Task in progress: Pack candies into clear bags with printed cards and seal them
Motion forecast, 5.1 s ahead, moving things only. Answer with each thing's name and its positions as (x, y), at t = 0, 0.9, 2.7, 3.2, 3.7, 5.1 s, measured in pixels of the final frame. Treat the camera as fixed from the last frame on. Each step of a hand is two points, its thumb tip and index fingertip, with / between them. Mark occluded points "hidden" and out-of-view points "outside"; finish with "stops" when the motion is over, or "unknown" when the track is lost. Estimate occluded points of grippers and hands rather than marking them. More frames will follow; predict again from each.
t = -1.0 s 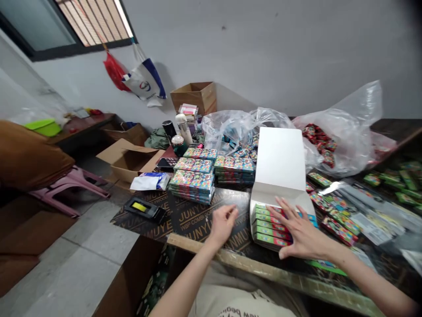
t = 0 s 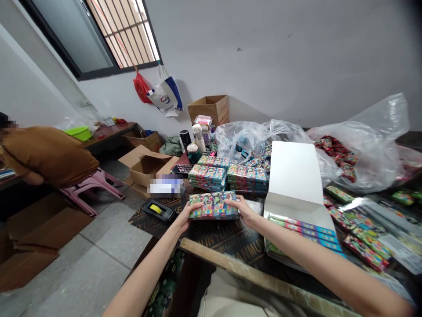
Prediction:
green printed display box with white interior: (298, 211) (298, 211) (301, 209) (300, 210) (300, 214) (309, 240)
stack of colorful candy packs: (213, 206) (226, 205) (308, 221) (303, 224) (304, 227) hidden
left hand: (201, 204)/(202, 201) (218, 217)/(209, 183) (274, 197)/(278, 199) (286, 208)/(282, 194) (279, 207)/(272, 193) (285, 267)/(281, 229)

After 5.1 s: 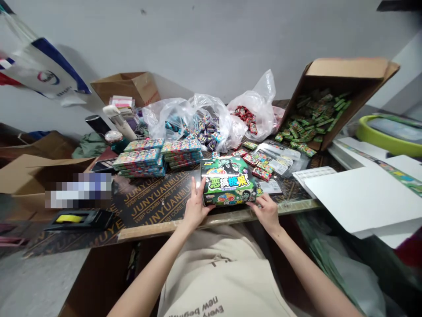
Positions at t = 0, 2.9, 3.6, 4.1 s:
green printed display box with white interior: (228, 180) (202, 191) stops
strip of clear tape: hidden (87, 223) (161, 230) (216, 235)
left hand: (213, 204)/(204, 178) (92, 227)/(87, 228) (131, 227)/(122, 215) (205, 228)/(207, 206)
right hand: (251, 200)/(255, 207) (90, 220)/(95, 224) (163, 237)/(167, 241) (216, 240)/(218, 244)

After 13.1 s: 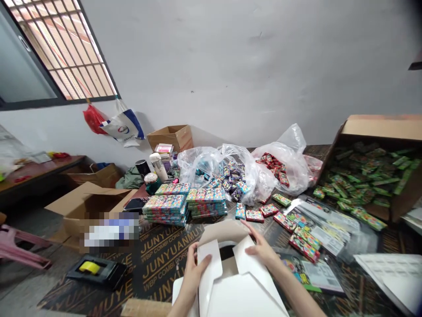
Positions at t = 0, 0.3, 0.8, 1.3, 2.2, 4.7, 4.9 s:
green printed display box with white interior: (234, 277) (247, 283) (246, 299) (248, 309) (245, 255) (262, 226) (262, 226)
stack of colorful candy packs: (165, 209) (165, 209) (165, 209) (165, 209) (165, 209) (179, 263) (181, 251)
left hand: (208, 252)/(200, 242) (219, 252)/(215, 237) (227, 277)/(219, 248) (230, 289)/(217, 253) outside/(241, 282) (168, 252)/(168, 245) (169, 244)/(165, 229)
right hand: (248, 248)/(241, 220) (260, 249)/(253, 232) (256, 283)/(240, 241) (255, 290)/(239, 241) (294, 236)/(283, 229) (197, 253)/(201, 245) (198, 250)/(206, 234)

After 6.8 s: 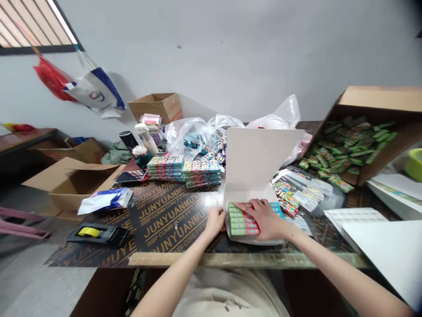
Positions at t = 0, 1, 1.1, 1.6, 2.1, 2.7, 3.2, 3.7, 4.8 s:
green printed display box with white interior: (254, 194) (273, 215) (273, 215) (273, 215) (273, 215) (273, 215) (267, 204) (241, 201) (239, 199)
stack of colorful candy packs: (254, 219) (243, 222) stops
stack of colorful candy packs: (202, 173) (204, 174) (203, 174) (191, 197) (189, 212) (191, 207) (248, 188) (236, 179) (235, 198)
left hand: (227, 212)/(228, 218) (191, 168)/(194, 182) (191, 170)/(194, 183) (175, 202)/(178, 206) (178, 239)/(166, 205) (181, 230)/(173, 197) (228, 219)/(231, 193) (233, 253)/(241, 209) (225, 205)/(224, 187)

